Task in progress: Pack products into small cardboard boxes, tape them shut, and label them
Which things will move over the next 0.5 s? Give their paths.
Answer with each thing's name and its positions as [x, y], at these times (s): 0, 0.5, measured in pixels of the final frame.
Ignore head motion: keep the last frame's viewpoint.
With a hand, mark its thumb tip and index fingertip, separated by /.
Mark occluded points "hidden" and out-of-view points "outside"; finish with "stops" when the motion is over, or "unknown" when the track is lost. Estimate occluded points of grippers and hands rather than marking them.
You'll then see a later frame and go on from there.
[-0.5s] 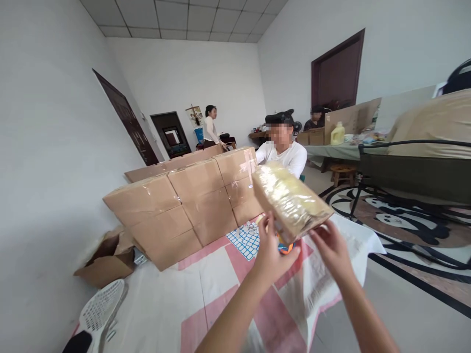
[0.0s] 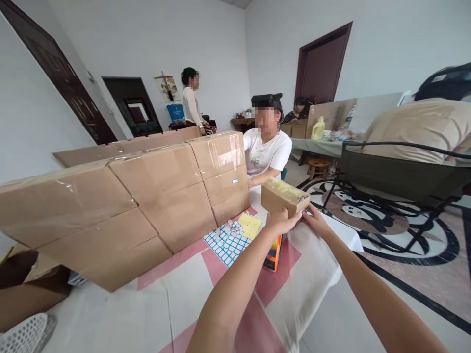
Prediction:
small taped cardboard box with label: [284, 198] [268, 195]
left hand: [302, 209]/[287, 206] [257, 230]/[258, 224]

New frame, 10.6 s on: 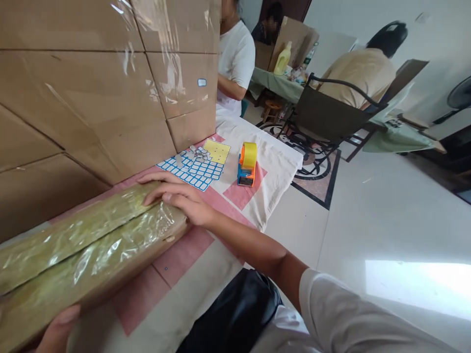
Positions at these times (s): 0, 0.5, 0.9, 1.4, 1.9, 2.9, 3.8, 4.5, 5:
small cardboard box with glossy flaps: [88, 260] [105, 264] [117, 268] [128, 270] stops
orange and blue tape dispenser with yellow roll: [247, 164] [247, 164] [251, 188] [263, 254] [261, 296] [262, 244] [282, 268] [317, 300] [248, 169]
strip of clear tape: hidden hidden hidden hidden hidden [268, 324] outside outside outside
right hand: [157, 195]/[148, 208] [258, 160]/[270, 148] unknown

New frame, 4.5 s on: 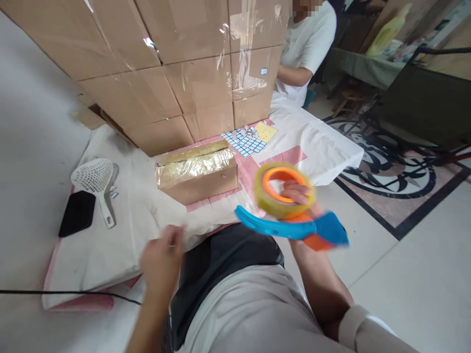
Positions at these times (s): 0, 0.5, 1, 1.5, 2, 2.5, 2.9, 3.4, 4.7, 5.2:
small cardboard box with glossy flaps: [197, 172] [197, 172] [197, 172] [197, 172] [197, 172] [197, 172] [198, 171] [199, 169] [202, 178] [203, 179]
orange and blue tape dispenser with yellow roll: [290, 208] [282, 142] [265, 142] stops
strip of clear tape: [188, 235] [178, 214] [189, 193] [200, 209] [199, 183] [166, 163] [173, 172] [174, 174] hidden hidden
left hand: [191, 237]/[189, 247] [177, 205]/[177, 212] [179, 192]/[181, 198] [198, 210]/[201, 214] [202, 216]/[198, 214] [143, 205]/[120, 195] [169, 191]/[166, 181] [172, 196]/[167, 186] [181, 205]/[160, 195] [181, 205]/[163, 194]
right hand: [321, 183]/[303, 191] [285, 125]/[280, 133] [238, 166]/[239, 149] [196, 192]/[197, 198] [200, 176]/[201, 184] [158, 142]/[164, 150] [167, 153]/[170, 159] [186, 137]/[187, 118] [255, 131]/[254, 133] [254, 133]/[255, 133]

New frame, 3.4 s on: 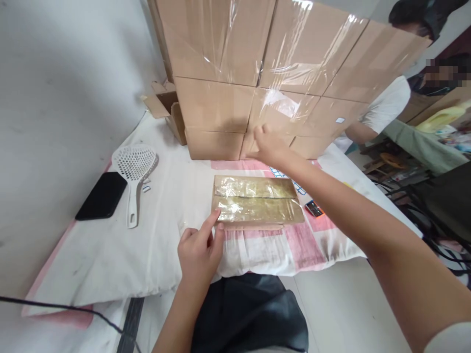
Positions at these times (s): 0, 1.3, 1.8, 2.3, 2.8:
small cardboard box with glossy flaps: [256, 202] [244, 206] [245, 208] [247, 211] [251, 205]
left hand: [219, 225]/[218, 212] [214, 230]/[200, 213] [214, 230]/[205, 215] [216, 231]/[210, 220] [217, 229]/[212, 215]
right hand: [244, 157]/[252, 140] [302, 169]/[299, 170] [300, 171]/[299, 171] [301, 175]/[302, 176] [306, 172]/[302, 171]

